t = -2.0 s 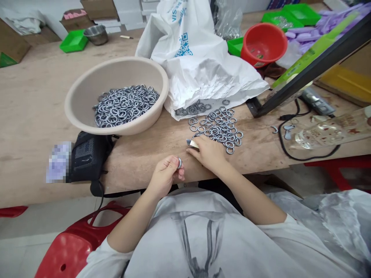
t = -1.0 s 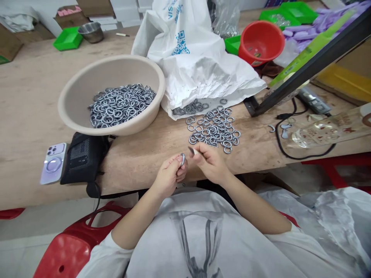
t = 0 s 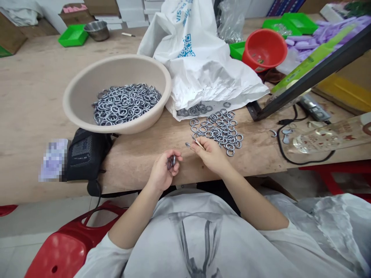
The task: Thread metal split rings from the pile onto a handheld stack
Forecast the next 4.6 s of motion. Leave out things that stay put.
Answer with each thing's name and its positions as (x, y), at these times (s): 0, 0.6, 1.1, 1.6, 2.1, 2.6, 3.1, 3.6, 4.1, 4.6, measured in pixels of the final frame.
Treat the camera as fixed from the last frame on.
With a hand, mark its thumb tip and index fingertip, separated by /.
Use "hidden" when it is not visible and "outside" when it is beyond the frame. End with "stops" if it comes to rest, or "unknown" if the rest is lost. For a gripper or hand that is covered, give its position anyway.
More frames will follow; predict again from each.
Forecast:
small knife with white handle: (198, 144) (198, 152) (193, 153) (201, 136) (202, 148) (194, 146) (193, 141) (198, 148) (189, 160) (200, 134)
bunch of metal rings: (172, 161) (187, 166) (191, 166) (171, 162) (184, 157) (192, 167) (171, 165) (185, 161) (184, 162) (180, 169)
metal ring: hidden hidden hidden (191, 136) (191, 136) (191, 136) (185, 148) hidden hidden hidden
left hand: (177, 151)/(180, 155) (191, 154)/(189, 166) (192, 160)/(187, 172) (177, 151)/(178, 154) (187, 151)/(185, 163) (194, 159)/(188, 174) (177, 153)/(181, 157) (189, 149)/(187, 163) (186, 149)/(183, 164) (186, 158)/(181, 171)
right hand: (189, 145)/(191, 150) (188, 155)/(188, 155) (192, 153)/(198, 164) (194, 138)/(195, 141) (190, 153)/(192, 154) (190, 148)/(198, 157) (184, 142)/(185, 148) (188, 152)/(191, 156) (187, 161)/(193, 168) (193, 134)/(197, 137)

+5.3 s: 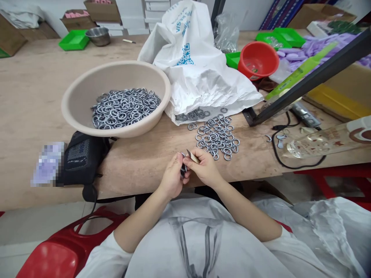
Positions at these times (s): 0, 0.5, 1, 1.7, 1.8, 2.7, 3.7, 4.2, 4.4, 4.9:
small knife with white handle: (193, 157) (192, 163) (194, 133) (196, 155) (194, 161) (194, 131) (196, 153) (190, 159) (201, 138) (199, 130)
bunch of metal rings: (183, 166) (184, 166) (180, 175) (181, 172) (183, 175) (179, 175) (184, 171) (185, 172) (179, 170) hidden
left hand: (183, 151)/(186, 160) (186, 155)/(184, 167) (184, 166)/(182, 180) (187, 157)/(188, 169) (189, 159)/(187, 168) (185, 163)/(186, 172) (188, 155)/(186, 168) (190, 161)/(187, 174) (179, 155)/(178, 169) (151, 114)/(150, 110)
right hand: (181, 160)/(187, 161) (188, 162)/(196, 170) (188, 134)/(192, 136) (184, 158)/(182, 161) (182, 162)/(181, 159) (188, 135)/(193, 134) (193, 156)/(193, 164) (190, 158)/(197, 168) (195, 139)/(199, 143) (194, 133)/(196, 136)

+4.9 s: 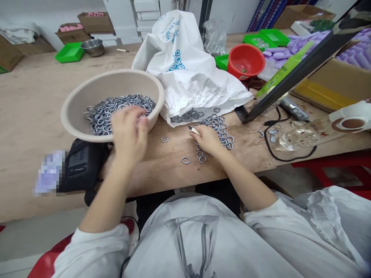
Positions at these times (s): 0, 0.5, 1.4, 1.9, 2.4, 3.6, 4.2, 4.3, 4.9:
small knife with white handle: (194, 130) (189, 161) (162, 142) (169, 143) (191, 153) (188, 153) (195, 154) (189, 166) (190, 167)
bunch of metal rings: hidden (180, 156) (159, 167) (153, 166) (177, 168) (167, 169) (179, 167) (179, 167) (182, 177)
metal ring: (165, 139) (165, 139) hidden hidden (182, 157) hidden hidden hidden hidden
left hand: (147, 118)/(146, 114) (182, 150)/(180, 164) (160, 163)/(163, 158) (156, 155)/(159, 158) (171, 154)/(183, 167) (171, 159)/(173, 161) (181, 157)/(181, 172) (181, 157)/(180, 172) (185, 164)/(184, 176)
right hand: (190, 134)/(192, 137) (186, 162)/(189, 168) (162, 142)/(164, 138) (164, 148)/(168, 150) (181, 154)/(181, 161) (179, 156)/(183, 160) (187, 158)/(187, 164) (186, 166)/(191, 172) (184, 163)/(186, 163)

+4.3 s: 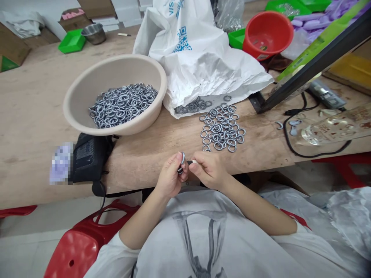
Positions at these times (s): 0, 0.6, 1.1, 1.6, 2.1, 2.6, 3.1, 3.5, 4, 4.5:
small knife with white handle: (192, 162) (193, 162) (209, 153) (208, 154) (189, 162) (209, 141) (216, 152) (207, 143) (208, 138) (205, 142)
bunch of metal rings: (181, 163) (184, 173) (182, 166) (185, 165) (183, 164) (186, 169) (178, 168) (182, 168) (181, 167) (190, 167)
left hand: (183, 152)/(183, 167) (188, 159)/(186, 172) (189, 157)/(190, 157) (189, 154)/(187, 167) (184, 151)/(183, 167) (189, 157)/(186, 172) (185, 153)/(183, 159) (188, 153)/(189, 160) (190, 156)/(190, 157) (192, 149)/(197, 160)
right hand: (189, 162)/(194, 168) (187, 158)/(190, 158) (202, 154)/(200, 155) (195, 158)/(186, 149) (186, 163)/(192, 166) (202, 146)/(205, 149) (206, 154)/(209, 146) (202, 145)/(206, 142) (206, 140)/(208, 136) (192, 144)/(195, 142)

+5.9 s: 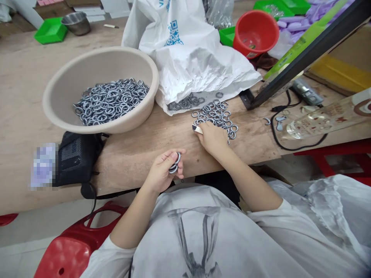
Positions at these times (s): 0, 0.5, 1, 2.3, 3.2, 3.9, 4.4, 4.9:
small knife with white handle: (198, 129) (189, 143) (190, 150) (201, 135) (189, 159) (191, 135) (199, 144) (194, 140)
bunch of metal rings: (174, 163) (172, 154) (178, 165) (175, 164) (181, 165) (167, 163) (178, 157) (179, 160)
left hand: (180, 153)/(183, 154) (179, 147)/(177, 151) (184, 148)/(183, 153) (183, 147)/(181, 152) (189, 154)/(184, 161) (173, 150)/(174, 152) (188, 151)/(187, 153) (183, 151)/(180, 158)
right hand: (196, 133)/(199, 129) (179, 143)/(182, 150) (178, 151)/(177, 147) (192, 137)/(193, 144) (189, 160)/(196, 167) (185, 139)/(187, 140) (186, 144)/(187, 147) (190, 145)/(191, 154)

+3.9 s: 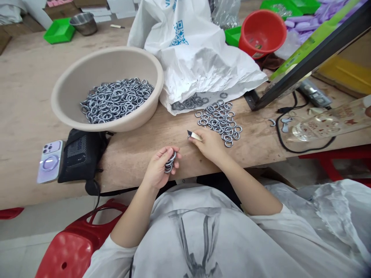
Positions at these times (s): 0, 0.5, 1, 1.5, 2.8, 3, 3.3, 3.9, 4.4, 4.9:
small knife with white handle: (194, 135) (202, 144) (198, 140) (190, 157) (193, 159) (191, 160) (202, 130) (194, 121) (196, 135) (187, 153)
bunch of metal rings: (170, 162) (180, 157) (182, 159) (182, 160) (184, 163) (186, 162) (185, 161) hidden hidden hidden
metal ring: hidden hidden hidden hidden hidden hidden hidden (187, 125) (185, 146) (185, 146)
left hand: (176, 150)/(177, 151) (192, 151)/(190, 153) (186, 150)/(183, 158) (187, 149)/(183, 157) (186, 152)/(186, 162) (186, 152)/(186, 162) (181, 148)/(183, 158) (165, 123)/(165, 120) (185, 142)/(183, 160) (184, 143)/(181, 164)
right hand: (188, 139)/(190, 140) (190, 143)/(190, 147) (194, 144)/(194, 154) (186, 160)/(196, 164) (191, 160)/(199, 167) (188, 164)/(201, 171) (199, 129)/(203, 141) (186, 124)/(187, 129) (189, 142)/(187, 144) (186, 153)/(194, 160)

